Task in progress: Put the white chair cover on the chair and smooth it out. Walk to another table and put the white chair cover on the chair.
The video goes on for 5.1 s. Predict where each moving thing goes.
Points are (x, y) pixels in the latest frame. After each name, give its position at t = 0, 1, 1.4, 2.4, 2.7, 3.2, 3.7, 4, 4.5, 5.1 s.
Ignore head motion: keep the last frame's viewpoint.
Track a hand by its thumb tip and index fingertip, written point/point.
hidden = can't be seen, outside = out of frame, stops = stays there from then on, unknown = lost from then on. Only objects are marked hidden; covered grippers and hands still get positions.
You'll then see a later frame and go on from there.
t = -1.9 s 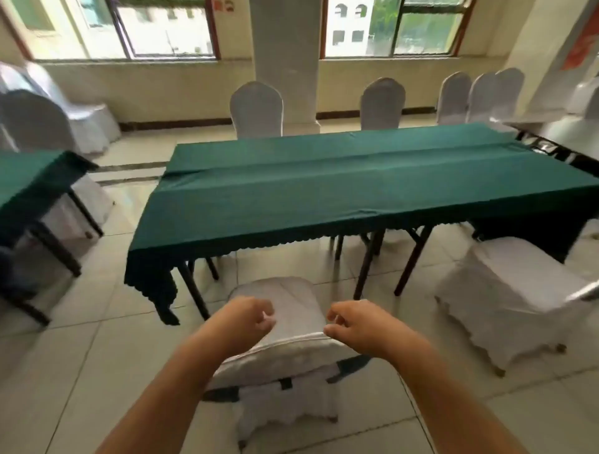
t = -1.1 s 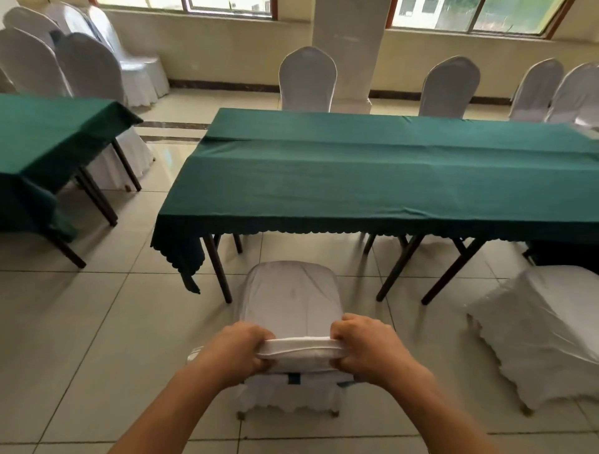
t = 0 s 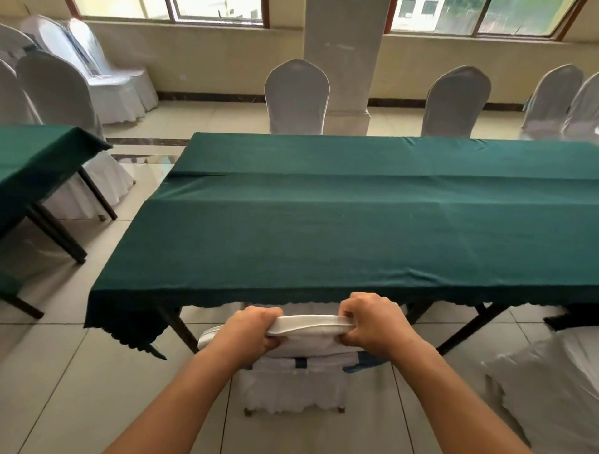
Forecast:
white-covered chair with blue sash: (295, 351) (304, 309) (309, 317) stops
white-covered chair with blue sash: (552, 388) (552, 388) (552, 388) (552, 388) (552, 388) (552, 388) (552, 388) outside outside outside
left hand: (286, 336)/(282, 327) (291, 270)/(291, 266) (324, 307)/(321, 295) unknown
right hand: (336, 335)/(345, 323) (338, 269)/(342, 264) (368, 328)/(377, 323) unknown

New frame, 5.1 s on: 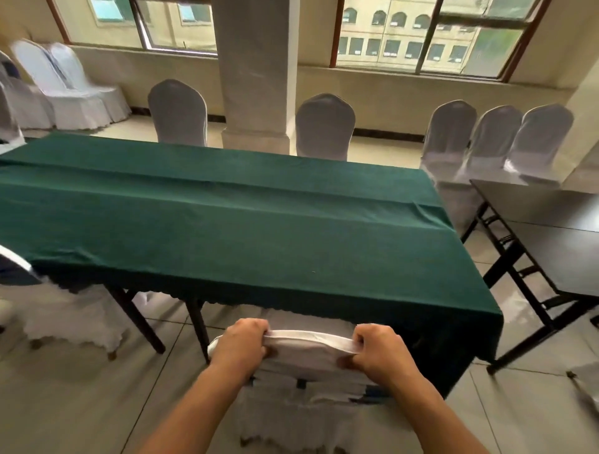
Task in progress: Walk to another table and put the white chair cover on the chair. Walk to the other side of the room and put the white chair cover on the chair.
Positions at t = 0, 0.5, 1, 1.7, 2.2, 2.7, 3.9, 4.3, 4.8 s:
white-covered chair with blue sash: (301, 374) (305, 320) (307, 299) (307, 299) (280, 257) stops
left hand: (270, 342)/(271, 335) (278, 283)/(277, 277) (285, 260)/(284, 256) (283, 259)/(281, 253) (240, 288)/(238, 286) outside outside outside outside
right hand: (334, 361)/(360, 351) (332, 292)/(352, 285) (333, 270)/(349, 263) (335, 266)/(346, 263) (300, 282)/(305, 284) outside outside outside outside

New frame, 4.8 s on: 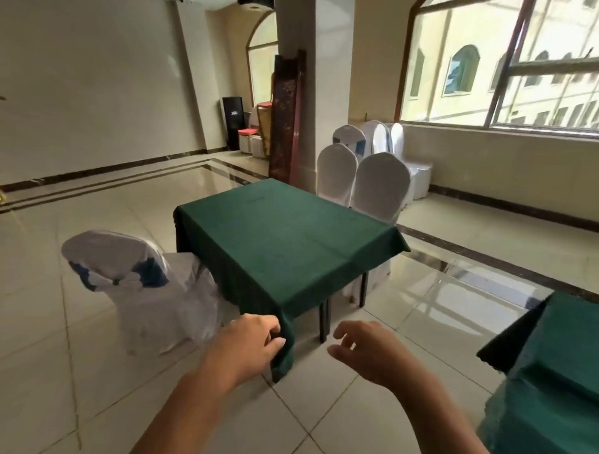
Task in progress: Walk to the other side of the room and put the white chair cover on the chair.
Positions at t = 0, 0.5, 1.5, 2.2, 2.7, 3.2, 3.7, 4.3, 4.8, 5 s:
left hand: (286, 337)/(281, 332) (360, 223)/(359, 224) (470, 171)/(469, 173) (571, 160)/(570, 162) outside outside outside outside outside outside
right hand: (328, 347)/(333, 345) (389, 228)/(393, 228) (490, 178)/(495, 181) (586, 165)/(593, 168) outside outside outside outside outside outside

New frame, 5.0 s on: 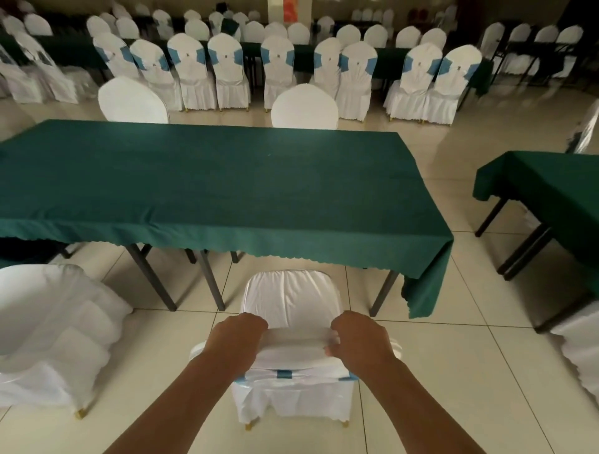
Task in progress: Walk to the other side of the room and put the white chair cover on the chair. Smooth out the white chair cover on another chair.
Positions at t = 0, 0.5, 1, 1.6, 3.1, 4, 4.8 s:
white-covered chair with blue sash: (293, 351) (298, 315) (293, 286) (294, 269) (273, 266) stops
left hand: (250, 344)/(261, 331) (265, 278)/(272, 274) (252, 225)/(261, 224) (256, 201)/(264, 200) (264, 230)/(257, 226) outside outside
right hand: (326, 343)/(331, 329) (329, 277)/(334, 271) (310, 227)/(315, 224) (305, 206)/(310, 203) (298, 231)/(309, 227) outside outside

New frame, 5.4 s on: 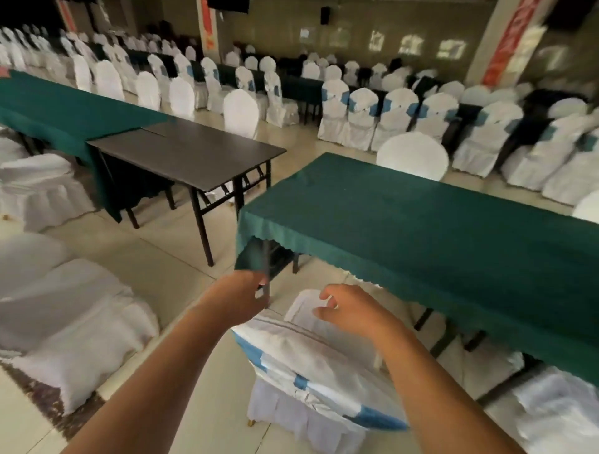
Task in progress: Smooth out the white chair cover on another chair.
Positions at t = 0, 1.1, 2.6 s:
white-covered chair with blue sash: (314, 370) (307, 348) (346, 236)
left hand: (269, 295)/(266, 283) (286, 320)/(283, 309) (339, 217)/(335, 213)
right hand: (312, 310)/(319, 299) (334, 344)/(339, 340) (368, 229)/(374, 228)

